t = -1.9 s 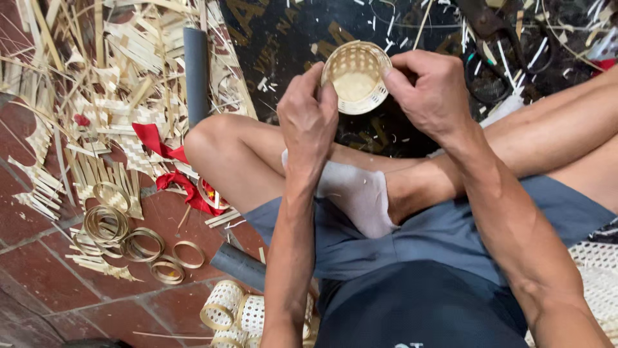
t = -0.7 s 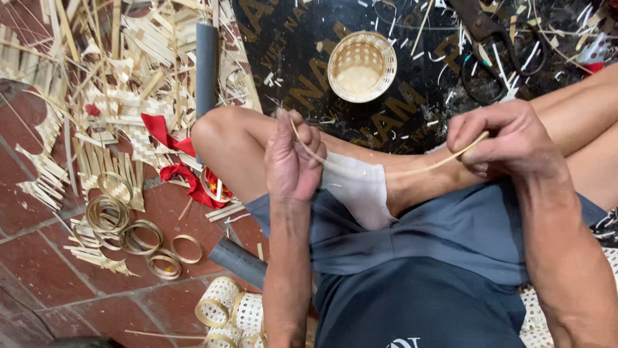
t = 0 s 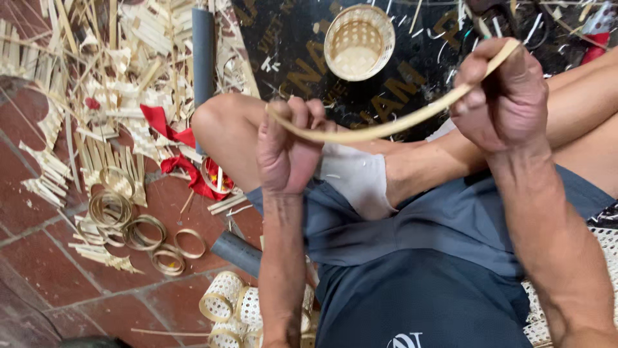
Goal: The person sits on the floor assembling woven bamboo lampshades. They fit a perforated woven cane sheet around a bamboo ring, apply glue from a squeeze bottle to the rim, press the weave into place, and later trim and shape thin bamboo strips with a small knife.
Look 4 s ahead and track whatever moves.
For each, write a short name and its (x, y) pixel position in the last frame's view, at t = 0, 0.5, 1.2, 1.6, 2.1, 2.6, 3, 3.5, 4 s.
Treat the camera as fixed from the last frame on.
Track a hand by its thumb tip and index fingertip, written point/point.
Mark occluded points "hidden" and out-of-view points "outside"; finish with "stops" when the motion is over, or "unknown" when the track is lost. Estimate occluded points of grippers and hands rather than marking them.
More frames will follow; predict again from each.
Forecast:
small woven cane lampshade: (359, 43) (359, 43) (366, 43) (364, 45) (360, 52) (360, 51) (359, 52) (357, 52) (358, 113)
flat bamboo rim strip: (396, 127) (360, 16) (368, 8) (367, 12) (362, 19) (361, 19) (360, 21) (358, 21) (353, 72)
left hand: (274, 122)/(288, 114) (350, 100)/(362, 81) (357, 86)/(364, 66) (363, 77)/(364, 71) (350, 100)/(359, 76) (344, 95)/(346, 87) (343, 94)/(355, 76) (342, 96)/(357, 77) (326, 155)/(355, 131)
right hand: (521, 45)/(487, 46) (401, 88)/(393, 78) (401, 83)/(397, 71) (398, 81)/(394, 68) (393, 85)/(389, 74) (374, 80)/(369, 66) (384, 82)/(374, 72) (382, 82)/(382, 77) (384, 148)/(383, 131)

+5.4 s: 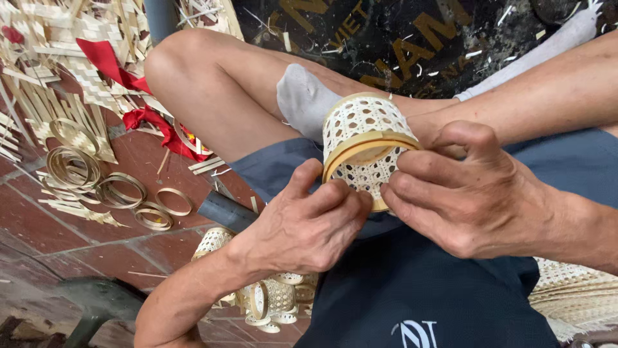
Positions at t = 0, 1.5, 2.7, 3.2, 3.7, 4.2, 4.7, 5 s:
small woven cane lampshade: (370, 148) (367, 136) (379, 132) (349, 151) (337, 138) (336, 115) (347, 124) (349, 124)
flat bamboo rim strip: (370, 140) (368, 112) (389, 101) (349, 150) (333, 95) (330, 70) (345, 107) (347, 106)
left hand: (351, 227)/(362, 202) (370, 213)/(387, 186) (388, 212)/(396, 183) (340, 210)/(353, 203) (329, 198)/(345, 179) (331, 171)/(332, 153) (336, 181)/(337, 171) (336, 189)/(338, 172)
right hand: (410, 206)/(392, 191) (426, 190)/(398, 166) (424, 107)/(416, 92) (458, 151)/(462, 130) (372, 194)/(354, 175) (369, 159)/(368, 137) (391, 167)/(381, 150) (395, 169)/(384, 154)

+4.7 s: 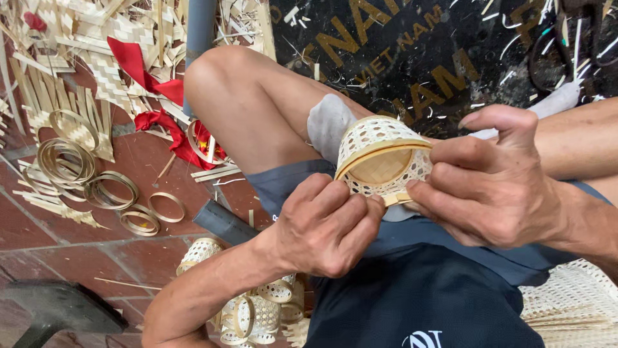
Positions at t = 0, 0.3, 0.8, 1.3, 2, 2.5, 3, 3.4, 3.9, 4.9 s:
small woven cane lampshade: (384, 159) (385, 160) (382, 161) (405, 150) (410, 141) (429, 82) (417, 82) (426, 80) (435, 65) (457, 68)
flat bamboo rim strip: (384, 145) (386, 145) (385, 142) (408, 109) (416, 97) (434, 46) hidden hidden hidden hidden
left hand: (369, 209)/(374, 201) (368, 216)/(375, 201) (369, 225)/(379, 202) (368, 183)/(375, 170) (385, 176)/(390, 164) (439, 147)/(446, 134) (393, 69)/(407, 45) (396, 74)/(397, 41) (389, 75)/(383, 36) (439, 150)/(446, 112)
right hand: (417, 201)/(412, 186) (421, 204)/(414, 190) (431, 218)/(408, 193) (406, 195)/(407, 178) (410, 196)/(411, 178) (464, 96)/(472, 68) (434, 58)/(453, 66) (424, 55)/(437, 47) (616, 28)/outside outside

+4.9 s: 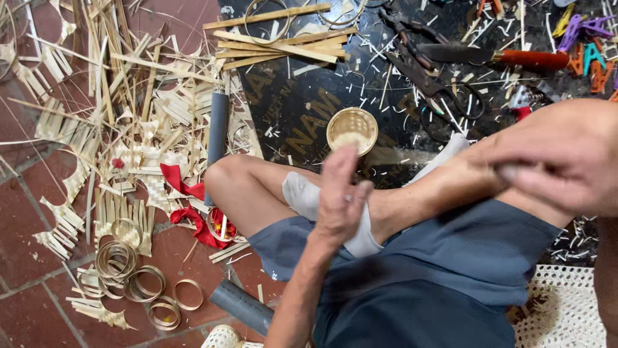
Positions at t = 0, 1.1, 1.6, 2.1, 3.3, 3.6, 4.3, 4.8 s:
small woven cane lampshade: (351, 131) (366, 148) (372, 154) (391, 162) (382, 167) (380, 166) (383, 168) (384, 170)
thin bamboo binding strip: (425, 159) (491, 168) (481, 168) (496, 156) hidden hidden hidden hidden
left hand: (364, 181)/(354, 155) (349, 151)/(346, 138) (354, 159)/(356, 147) (373, 175)/(373, 157) (363, 172)/(361, 159) (362, 172)/(363, 157) (365, 163)/(366, 165) (361, 162)/(361, 164)
right hand: (506, 167)/(483, 153) (381, 129)/(368, 129) (387, 142)/(359, 141) (388, 137)/(379, 133) (387, 153)/(381, 150) (384, 150)/(375, 148) (380, 154)/(373, 153) (381, 155)/(377, 152)

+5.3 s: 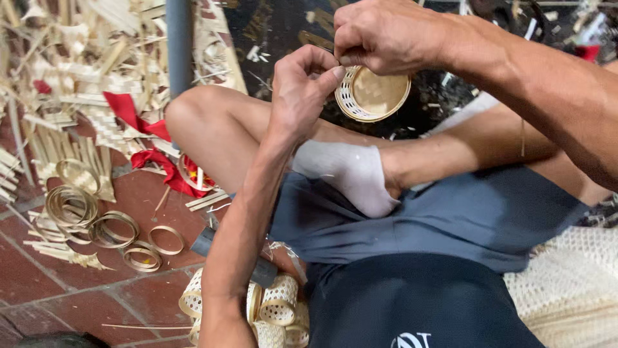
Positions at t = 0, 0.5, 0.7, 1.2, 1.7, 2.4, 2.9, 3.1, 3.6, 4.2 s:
small woven cane lampshade: (373, 89) (353, 55) (354, 59) (355, 65) (364, 65) (362, 68) (363, 70) (362, 71) (365, 81) (363, 94)
thin bamboo binding strip: (522, 135) hidden hidden hidden hidden hidden (456, 159) (464, 149) (445, 160) (428, 151)
left hand: (339, 73)/(335, 72) (321, 37)/(323, 46) (323, 42)/(325, 49) (326, 43)/(327, 47) (329, 52)/(334, 52) (340, 38)/(340, 45) (346, 38)/(344, 47) (345, 40)/(340, 47) (348, 58)/(346, 61) (350, 64)/(349, 61)
right hand: (349, 67)/(349, 60) (337, 20)/(332, 19) (344, 21)/(341, 20) (342, 33)/(339, 28) (359, 30)/(362, 30) (358, 33)/(357, 32) (357, 36)/(361, 34) (374, 35)/(372, 35) (365, 48)/(367, 44) (369, 57)/(368, 56)

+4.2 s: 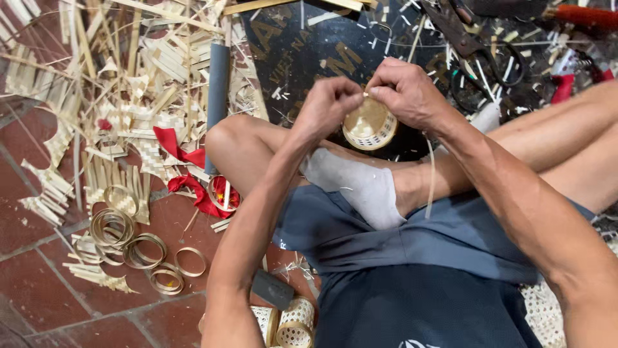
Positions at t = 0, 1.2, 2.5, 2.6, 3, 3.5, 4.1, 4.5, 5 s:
small woven cane lampshade: (370, 123) (367, 131) (373, 134) (372, 133) (375, 142) (367, 140) (365, 140) (367, 139) (369, 146)
thin bamboo binding strip: (432, 169) (410, 170) hidden hidden hidden hidden hidden hidden hidden
left hand: (357, 98)/(357, 96) (355, 110)/(355, 106) (365, 111)/(362, 106) (356, 117)/(352, 117) (369, 120)/(365, 115) (358, 113)/(358, 110) (352, 117)/(352, 119) (351, 120)/(350, 120) (356, 125)/(352, 127)
right hand: (373, 92)/(372, 91) (363, 105)/(364, 104) (373, 105)/(373, 102) (372, 106)/(372, 103) (375, 117)/(377, 115) (370, 113)/(375, 112) (360, 112)/(364, 107) (368, 111)/(366, 107) (369, 121)/(372, 117)

